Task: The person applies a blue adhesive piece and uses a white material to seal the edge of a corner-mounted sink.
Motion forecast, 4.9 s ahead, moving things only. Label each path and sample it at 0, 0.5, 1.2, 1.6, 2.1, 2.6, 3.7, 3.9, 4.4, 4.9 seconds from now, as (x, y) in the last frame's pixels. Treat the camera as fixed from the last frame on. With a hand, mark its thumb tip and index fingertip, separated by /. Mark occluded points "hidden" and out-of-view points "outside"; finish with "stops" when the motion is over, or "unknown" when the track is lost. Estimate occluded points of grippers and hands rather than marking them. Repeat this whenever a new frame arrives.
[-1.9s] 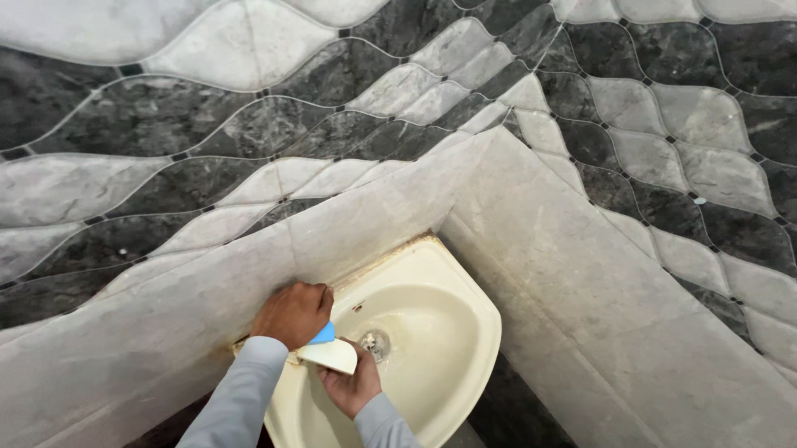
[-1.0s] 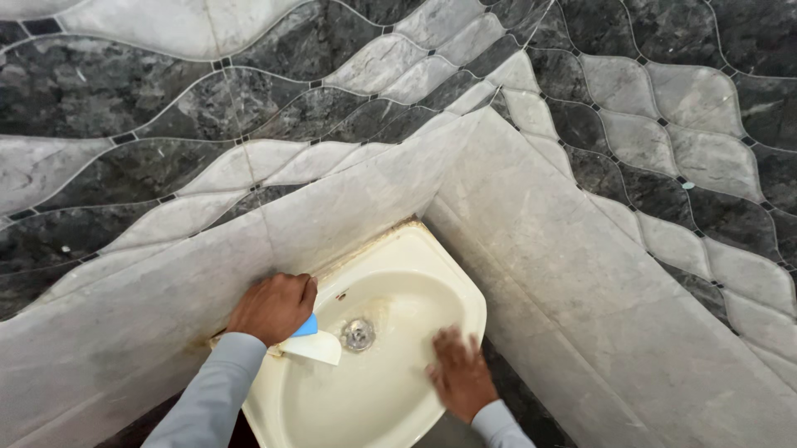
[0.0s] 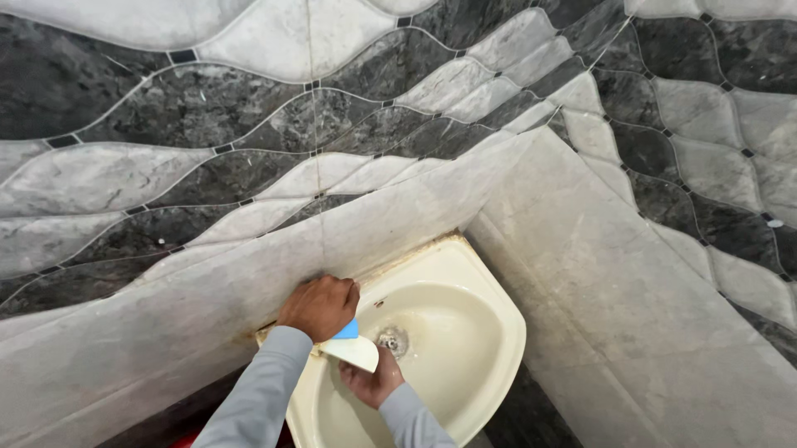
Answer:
right hand: (365, 342)/(349, 342) (363, 335)/(333, 337) (367, 337)/(338, 339) (372, 341)/(361, 336) (348, 359)/(321, 357) (377, 346)/(366, 341) (377, 351)/(365, 345) (364, 350)/(346, 345) (411, 358)/(403, 354) (452, 361)/(442, 352)

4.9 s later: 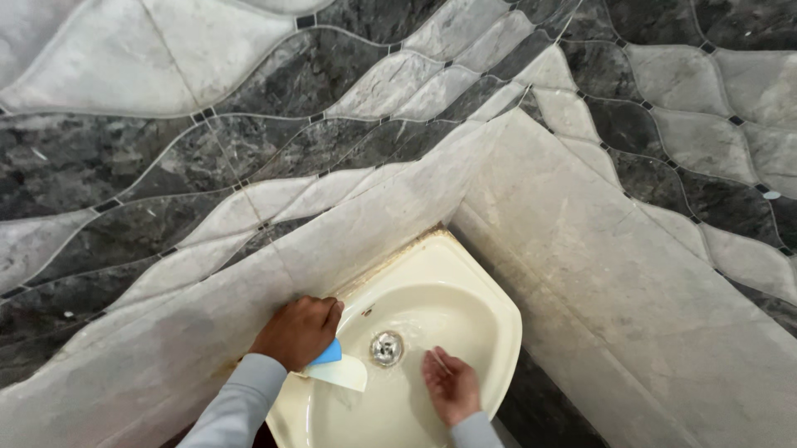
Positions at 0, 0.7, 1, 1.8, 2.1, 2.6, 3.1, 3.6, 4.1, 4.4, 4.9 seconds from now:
right hand: (443, 359)/(432, 351) (433, 312)/(420, 307) (355, 360)/(341, 361) (455, 371)/(457, 370) (348, 417)/(344, 423) (351, 360)/(320, 366) (358, 358)/(342, 352) (376, 319)/(355, 315) (354, 355)/(341, 357) (345, 366)/(345, 381) (338, 383)/(344, 374)

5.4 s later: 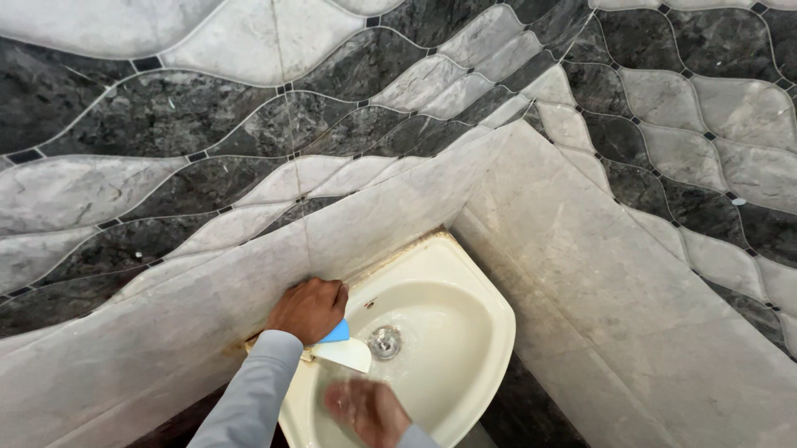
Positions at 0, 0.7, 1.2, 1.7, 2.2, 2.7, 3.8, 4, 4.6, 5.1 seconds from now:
right hand: (356, 384)/(345, 385) (320, 446)/(335, 403) (359, 345)/(338, 340) (358, 337)/(326, 341) (353, 384)/(347, 389) (401, 362)/(391, 365) (381, 382)/(359, 387) (357, 352)/(341, 349) (460, 365)/(456, 369) (371, 401)/(367, 397)

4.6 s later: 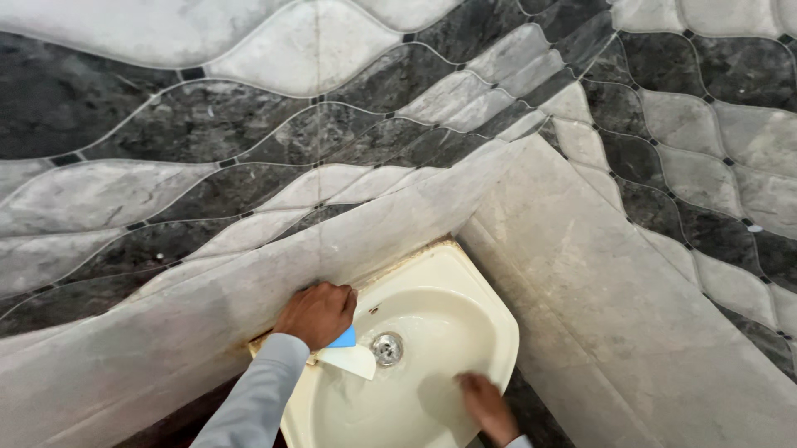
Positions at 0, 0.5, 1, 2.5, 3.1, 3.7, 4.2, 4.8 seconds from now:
right hand: (459, 372)/(455, 376) (369, 405)/(364, 401) (361, 350)/(350, 348) (441, 402)/(449, 368) (360, 353)/(346, 349) (521, 325)/(498, 319) (390, 413)/(372, 414) (442, 389)/(447, 370)

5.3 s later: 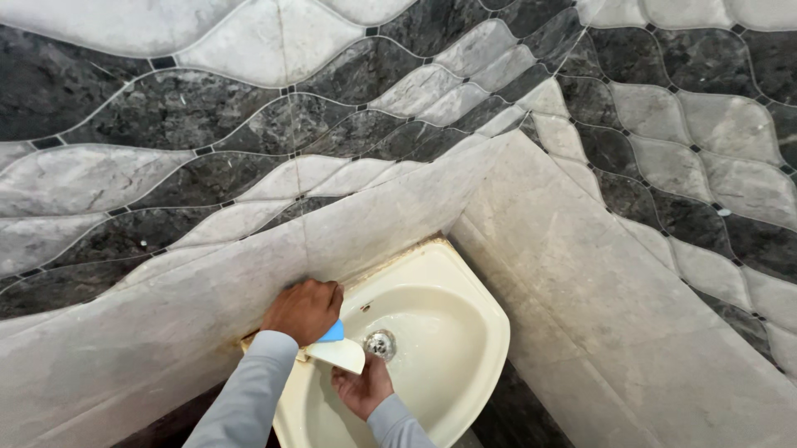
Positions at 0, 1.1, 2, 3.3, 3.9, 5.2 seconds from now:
right hand: (355, 351)/(339, 349) (349, 362)/(333, 366) (435, 402)/(441, 374) (355, 357)/(339, 355) (371, 334)/(351, 333) (356, 358)/(341, 353)

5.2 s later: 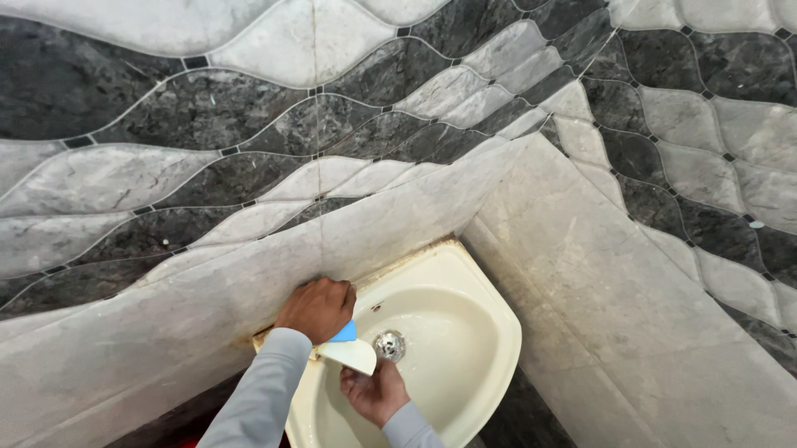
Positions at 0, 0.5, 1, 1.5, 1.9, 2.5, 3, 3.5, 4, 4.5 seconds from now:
right hand: (368, 356)/(353, 351) (446, 341)/(433, 336) (372, 347)/(361, 343) (383, 373)/(372, 381) (370, 366)/(358, 366) (383, 364)/(367, 371) (372, 355)/(359, 349) (388, 335)/(365, 335) (373, 346)/(359, 341) (345, 369)/(322, 360)

